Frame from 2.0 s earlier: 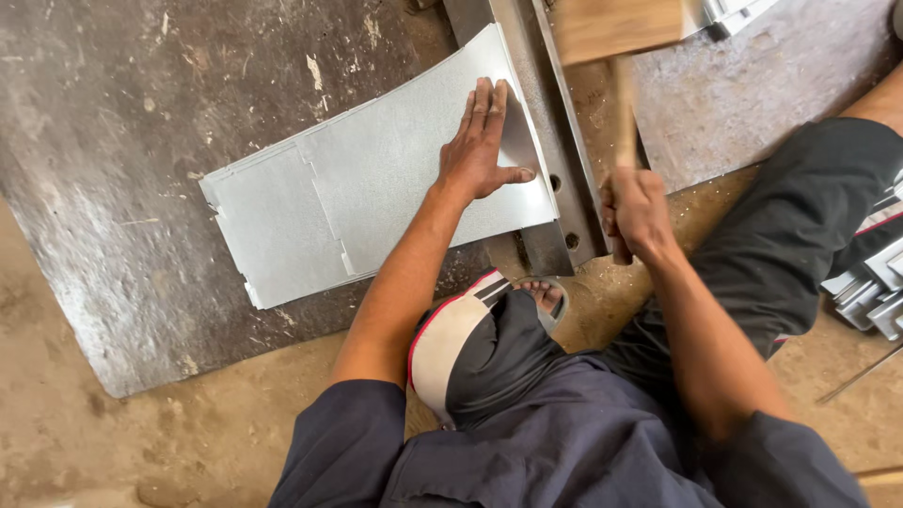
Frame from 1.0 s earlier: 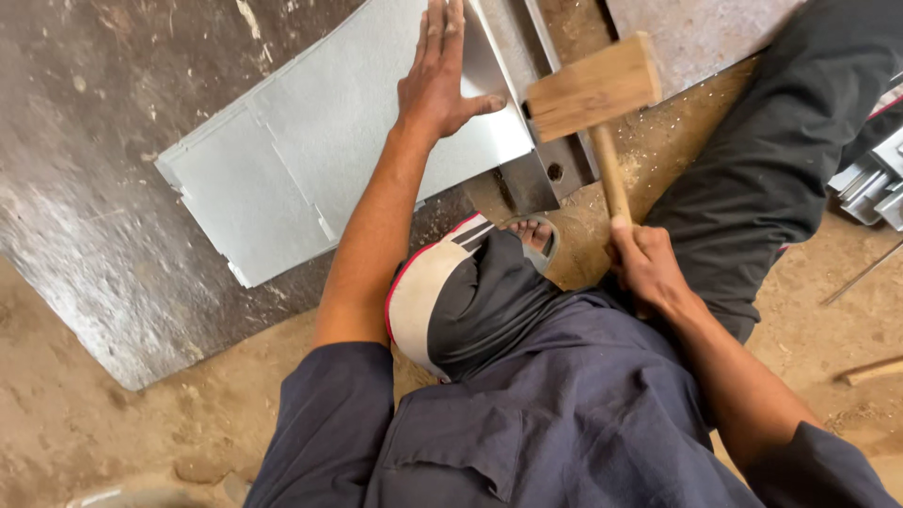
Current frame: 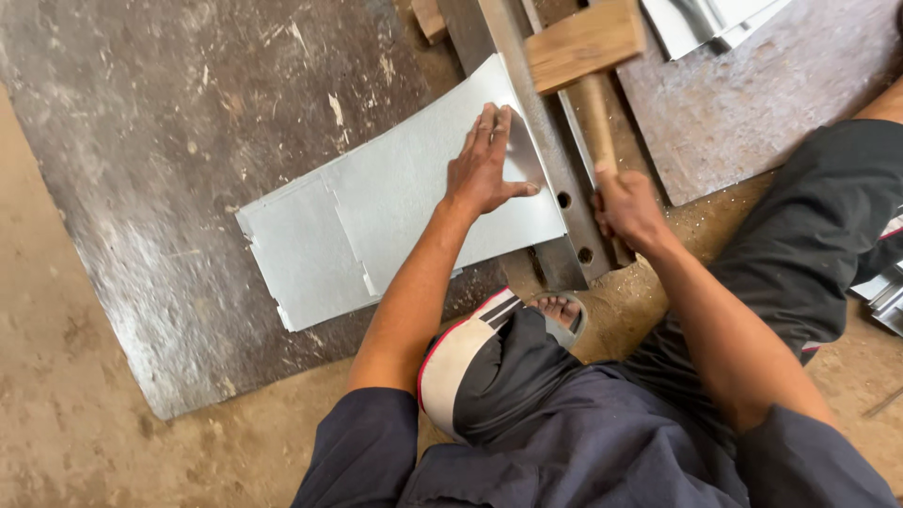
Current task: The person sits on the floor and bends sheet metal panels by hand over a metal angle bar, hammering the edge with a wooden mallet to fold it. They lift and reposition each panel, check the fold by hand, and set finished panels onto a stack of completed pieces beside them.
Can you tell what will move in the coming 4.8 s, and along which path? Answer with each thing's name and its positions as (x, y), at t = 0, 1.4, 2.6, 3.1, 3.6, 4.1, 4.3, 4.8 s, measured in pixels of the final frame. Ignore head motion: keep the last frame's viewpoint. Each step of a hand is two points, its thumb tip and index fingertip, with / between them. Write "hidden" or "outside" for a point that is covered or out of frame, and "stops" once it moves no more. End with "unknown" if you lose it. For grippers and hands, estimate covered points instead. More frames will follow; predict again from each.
wooden mallet: (591, 78) (705, 160) (705, 162) (613, 211) (587, 212) (743, 207) (741, 179) (670, 187)
bunch of notched metal sheets: (440, 183) (467, 180) (431, 180) (431, 190) (428, 191) (430, 189) stops
left hand: (534, 195)/(507, 109) (420, 252)/(421, 249) (535, 174)/(537, 119) (539, 169)/(535, 130) (539, 170)/(533, 130) unknown
right hand: (601, 172)/(605, 211) (592, 229)/(594, 229) (664, 227)/(668, 233) (632, 282)/(641, 307) (623, 306)/(629, 308) (667, 285)/(664, 302) (683, 275)/(664, 300) (671, 266)/(658, 295)

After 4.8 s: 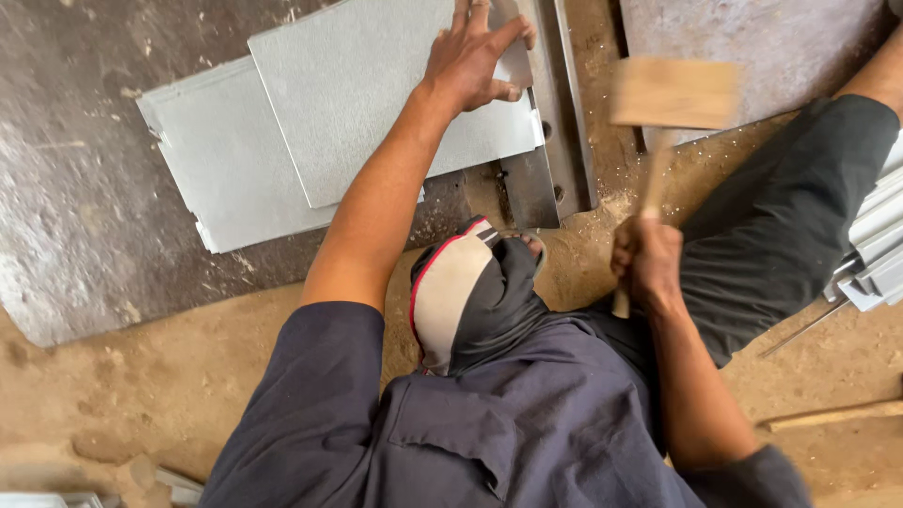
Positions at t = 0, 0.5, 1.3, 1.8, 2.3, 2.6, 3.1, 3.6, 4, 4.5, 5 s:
wooden mallet: (666, 127) (612, 32) outside outside outside outside outside (581, 61) (785, 29) outside outside
left hand: (510, 98)/(520, 43) (518, 95)/(531, 36) (518, 99)/(536, 36) (521, 96)/(542, 25) (520, 96)/(538, 24) (521, 91)/(539, 17) (520, 100)/outside (517, 105)/outside (512, 103)/outside stops
right hand: (641, 213)/(622, 241) (612, 128)/(604, 157) (598, 18)/(601, 70) (636, 17)/(617, 47) (629, 15)/(611, 53) (609, 5)/(599, 53) (602, 111)/(608, 139) (605, 170)/(604, 193) (646, 152)/(619, 180) (614, 108)/(595, 147) (617, 85)/(600, 119)

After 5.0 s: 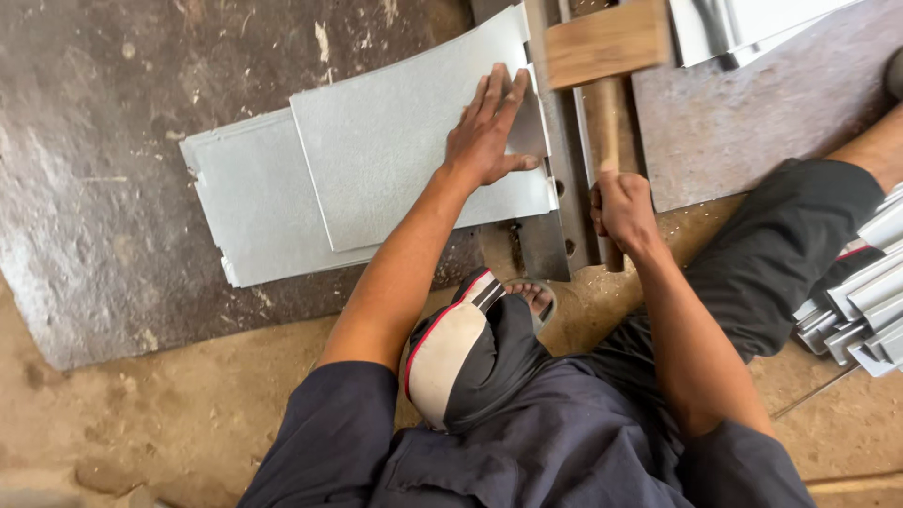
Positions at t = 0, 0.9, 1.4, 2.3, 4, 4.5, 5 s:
wooden mallet: (607, 78) (727, 143) (614, 166) outside (639, 203) (734, 270) (599, 212)
left hand: (532, 172)/(524, 78) (538, 166)/(527, 73) (540, 158)/(558, 105) (540, 159)/(562, 100) (533, 147)/(551, 94) unknown
right hand: (630, 161)/(614, 190) (651, 230)/(630, 255) (619, 234)/(616, 267) (597, 104)/(598, 139) (639, 299)/(625, 329) (636, 339)/(629, 330) (612, 327)/(618, 330)

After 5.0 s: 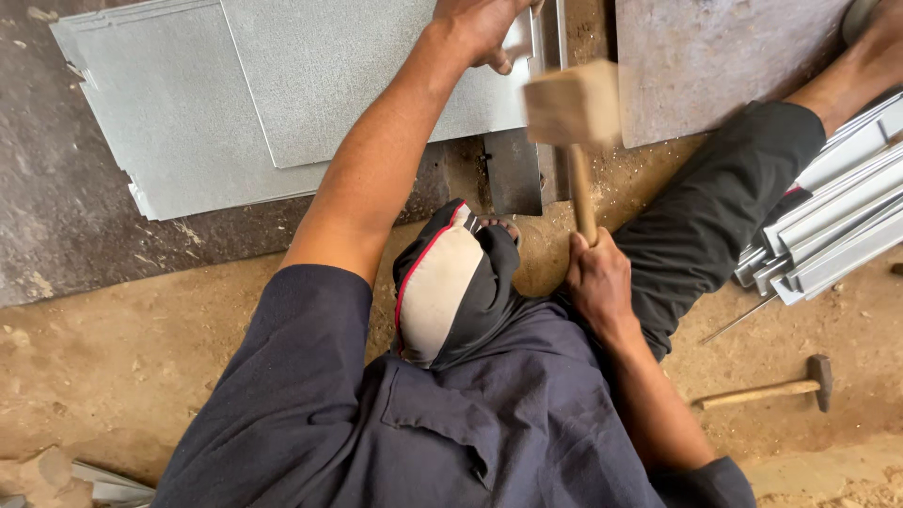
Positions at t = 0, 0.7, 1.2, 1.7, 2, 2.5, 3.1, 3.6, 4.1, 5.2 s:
wooden mallet: (576, 134) (764, 167) (827, 251) (708, 155) (639, 118) (691, 133) outside (658, 44) hidden (724, 11)
bunch of notched metal sheets: (381, 54) (381, 57) (380, 55) (377, 50) (381, 52) (386, 31) (379, 32) (381, 37) (388, 17) (380, 38)
left hand: (509, 68)/(528, 11) (506, 70)/(516, 19) (503, 71)/(506, 19) (500, 68)/(527, 4) (499, 74)/(526, 8) (495, 71)/outside (513, 81)/outside (510, 82)/outside (523, 76)/outside (515, 82)/outside
right hand: (582, 252)/(584, 257) (641, 284)/(619, 275) (664, 283)/(632, 268) (611, 237)/(592, 249) (611, 224)/(590, 247) (608, 221)/(592, 244) (590, 80)/(593, 112) (608, 168)/(601, 187) (640, 88)/(623, 118) (644, 136)/(612, 160)

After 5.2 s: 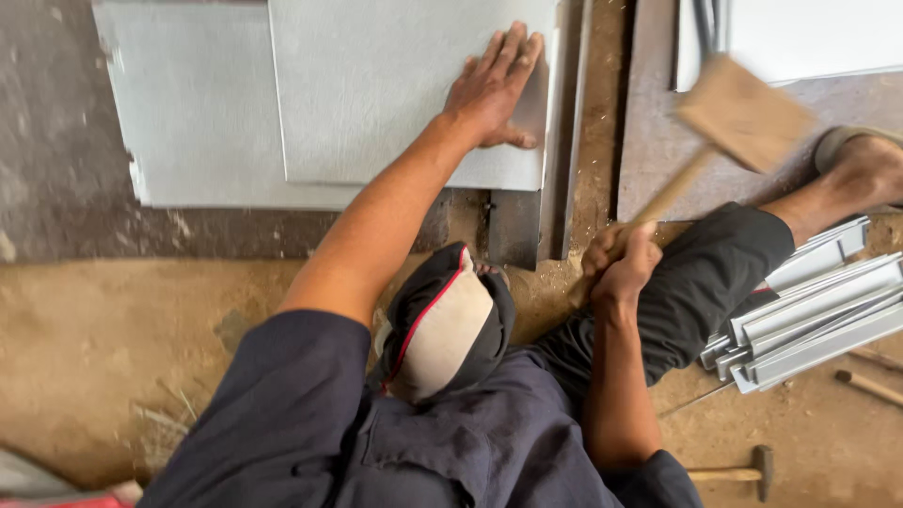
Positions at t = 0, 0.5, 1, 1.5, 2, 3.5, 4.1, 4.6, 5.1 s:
wooden mallet: (722, 138) (671, 91) (663, 192) (654, 198) stops
bunch of notched metal sheets: (412, 87) (414, 79) (418, 81) outside (383, 186) (385, 204) (375, 38) (860, 78) (809, 69)
left hand: (528, 150)/(536, 33) (525, 151)/(536, 37) (491, 198)/(491, 121) (309, 30)/outside (428, 170)/(405, 83) (379, 194)/(373, 126) (291, 167)/(271, 89) outside (331, 190)/(315, 162)
right hand: (638, 225)/(606, 240) (622, 184)/(602, 208) (619, 237)/(603, 253) (609, 227)/(635, 212) (405, 120)/(444, 51) (420, 160)/(451, 100) (448, 187)/(489, 137) outside/(853, 194) (711, 105)/(711, 120)

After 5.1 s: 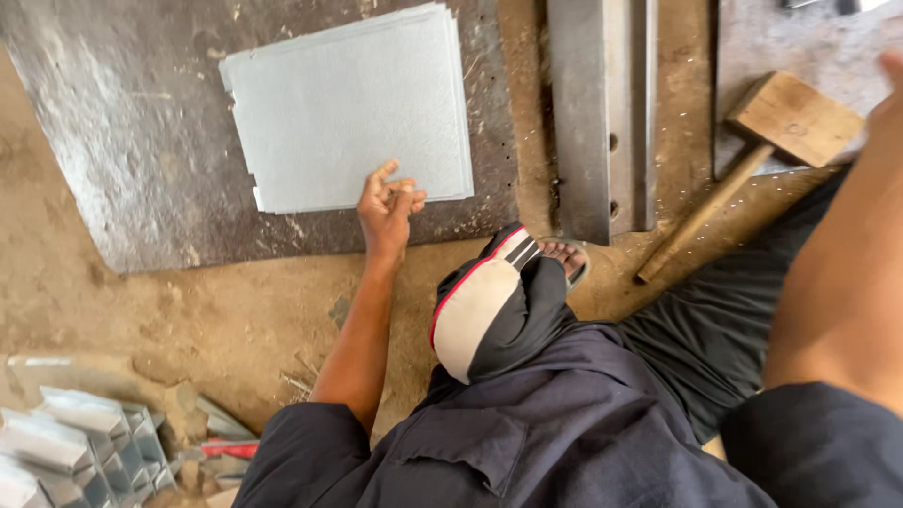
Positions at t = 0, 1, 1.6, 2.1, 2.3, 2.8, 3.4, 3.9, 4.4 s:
bunch of notched metal sheets: (353, 113) (353, 113) (403, 144) (373, 185) (380, 196) (395, 175) (520, 114) (471, 58) (472, 62)
left hand: (407, 182)/(392, 159) (429, 208)/(416, 182) (442, 224)/(425, 187) (268, 219)/(238, 203) (290, 228)/(268, 226) (302, 212)/(268, 197) (419, 124)/(404, 117) (380, 92)/(334, 75) (592, 89)/(624, 20)
right hand: (849, 6)/(851, 25) (481, 180)/(491, 175) (488, 171)/(497, 177) (505, 166)/(515, 167) (513, 166)/(513, 162) (527, 165)/(528, 161) (649, 181)/(662, 180) (607, 116)/(612, 119) (609, 112)/(615, 113)

